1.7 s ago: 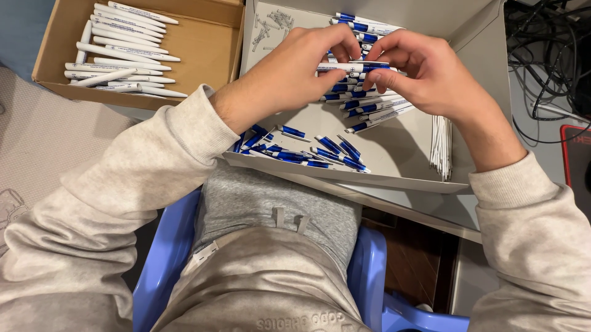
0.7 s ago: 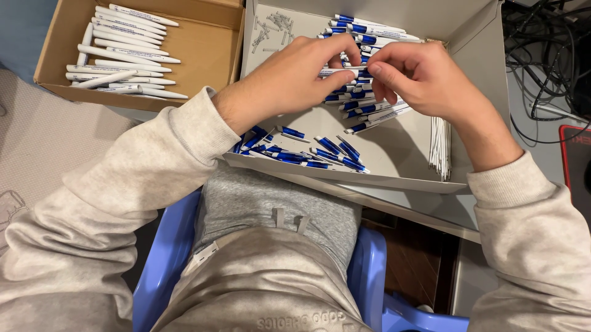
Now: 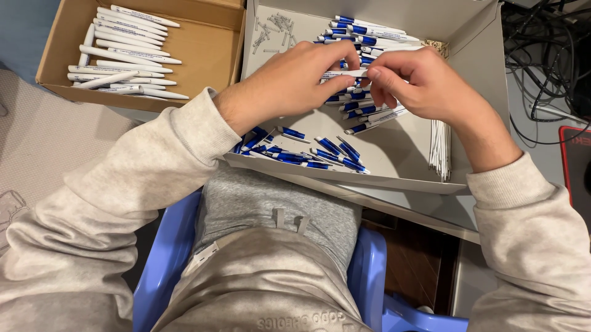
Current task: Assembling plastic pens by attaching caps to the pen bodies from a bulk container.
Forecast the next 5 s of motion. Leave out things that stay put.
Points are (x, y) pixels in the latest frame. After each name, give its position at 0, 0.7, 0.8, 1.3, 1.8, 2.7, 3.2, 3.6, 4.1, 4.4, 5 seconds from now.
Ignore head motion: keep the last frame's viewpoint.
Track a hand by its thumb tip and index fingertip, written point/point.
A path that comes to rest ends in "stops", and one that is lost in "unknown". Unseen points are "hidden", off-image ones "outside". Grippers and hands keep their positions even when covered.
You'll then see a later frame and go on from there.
right hand: (370, 73)/(373, 96) (368, 72)/(373, 103) (369, 71)/(375, 104) (368, 79)/(365, 65) (372, 62)/(380, 94) (368, 77)/(371, 65) (367, 79)/(363, 65) (370, 75)/(378, 91) (367, 79)/(370, 77) (364, 89)/(367, 65) (363, 88)/(366, 66)

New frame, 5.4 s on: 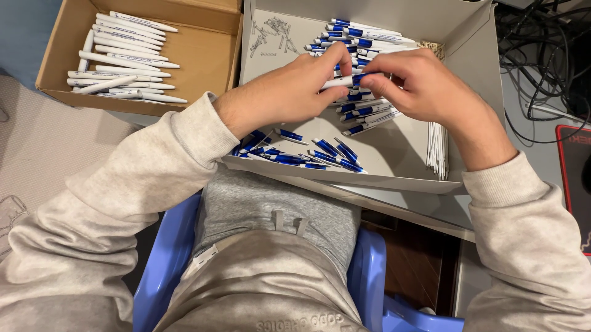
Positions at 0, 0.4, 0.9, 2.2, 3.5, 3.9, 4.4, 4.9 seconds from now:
white pen barrel: (329, 84) (330, 82) (345, 83) (331, 85) (346, 49) (347, 49) (395, 45) (388, 64)
blue pen cap with white clip: (363, 78) (366, 73) (363, 81) (364, 78) (372, 19) (323, 28) outside (402, 7)
left hand: (346, 90)/(342, 79) (348, 86)/(343, 81) (347, 76)/(339, 87) (351, 87)/(343, 87) (358, 61)/(364, 62) (349, 87)/(355, 65) (290, 142)/(291, 118) (281, 153)/(287, 129)
right hand: (365, 79)/(370, 84) (364, 83)/(365, 72) (361, 89)/(362, 70) (362, 86)/(366, 75) (393, 40)/(382, 62) (369, 64)/(364, 65) (394, 47)/outside (389, 67)/outside

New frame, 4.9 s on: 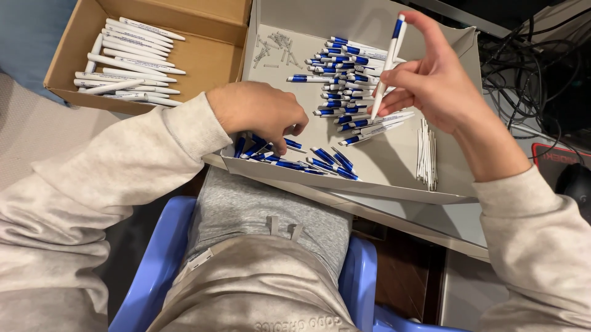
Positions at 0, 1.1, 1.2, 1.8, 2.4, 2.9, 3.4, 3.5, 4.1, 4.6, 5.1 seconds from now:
white pen barrel: (384, 77) (403, 58) (402, 58) (402, 61) (384, 59) (340, 75) (339, 81) (337, 84) (339, 98) (336, 94) (340, 101)
blue pen cap with white clip: (398, 28) (433, 16) (430, 16) (427, 20) (415, 24) (380, 66) (372, 81) (371, 82) (367, 95) (364, 88) (362, 99)
left hand: (281, 157)/(287, 134) (286, 151)/(291, 131) (287, 150)/(291, 131) (342, 102)/(337, 96) (376, 112)/(364, 67) (339, 86)/(338, 80) (335, 88)/(321, 94) (335, 92)/(323, 102) (335, 98)/(334, 108) (330, 92)/(335, 101) (337, 100)/(337, 100)
right hand: (385, 80)/(400, 18) outside/(372, 16) outside/(368, 17) outside/(377, 39) (429, 1)/(374, 47) (391, 48)/(389, 93) (375, 74)/(375, 104) (374, 77)/(376, 105) (368, 86)/(374, 102) (364, 93)/(361, 87) (360, 95)/(362, 97)

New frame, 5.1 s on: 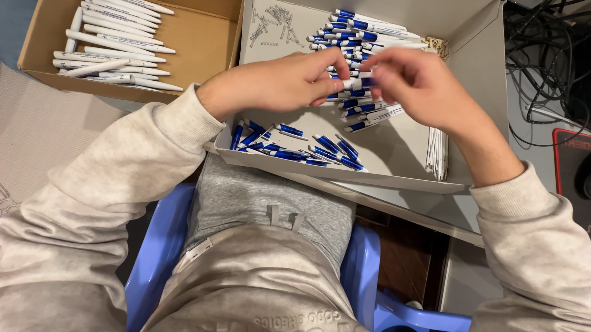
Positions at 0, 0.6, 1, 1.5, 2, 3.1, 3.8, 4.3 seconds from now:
white pen barrel: (345, 85) (342, 83) (346, 85) (344, 84) (346, 85) (338, 77) (328, 59) (336, 69)
blue pen cap with white clip: (370, 82) (375, 77) (379, 77) (376, 81) (369, 87) (388, 73) (394, 72) (377, 84)
left hand: (342, 84)/(342, 84) (341, 77)/(334, 88) (343, 88)/(336, 91) (339, 92)/(341, 91) (341, 78)/(331, 94) (341, 82)/(330, 90) (342, 75)/(339, 70) (353, 87)/(336, 88)
right hand: (369, 78)/(371, 80) (369, 84)/(371, 70) (367, 86)/(370, 82) (369, 82)/(367, 90) (369, 75)/(377, 108) (380, 83)/(369, 74) (367, 76)/(366, 78) (357, 94)/(349, 90)

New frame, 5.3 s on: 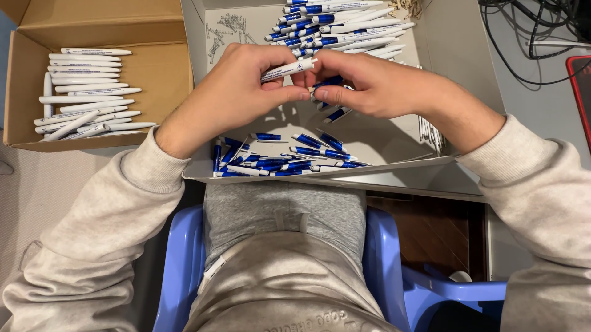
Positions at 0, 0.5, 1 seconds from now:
white pen barrel: (286, 70) (280, 57) (280, 32)
blue pen cap with white clip: (329, 83) (341, 56) (351, 47)
left hand: (310, 94)/(299, 91) (302, 63)/(291, 58) (281, 42)/(302, 14)
right hand: (317, 94)/(316, 90) (326, 60)/(317, 61) (331, 48)/(328, 49)

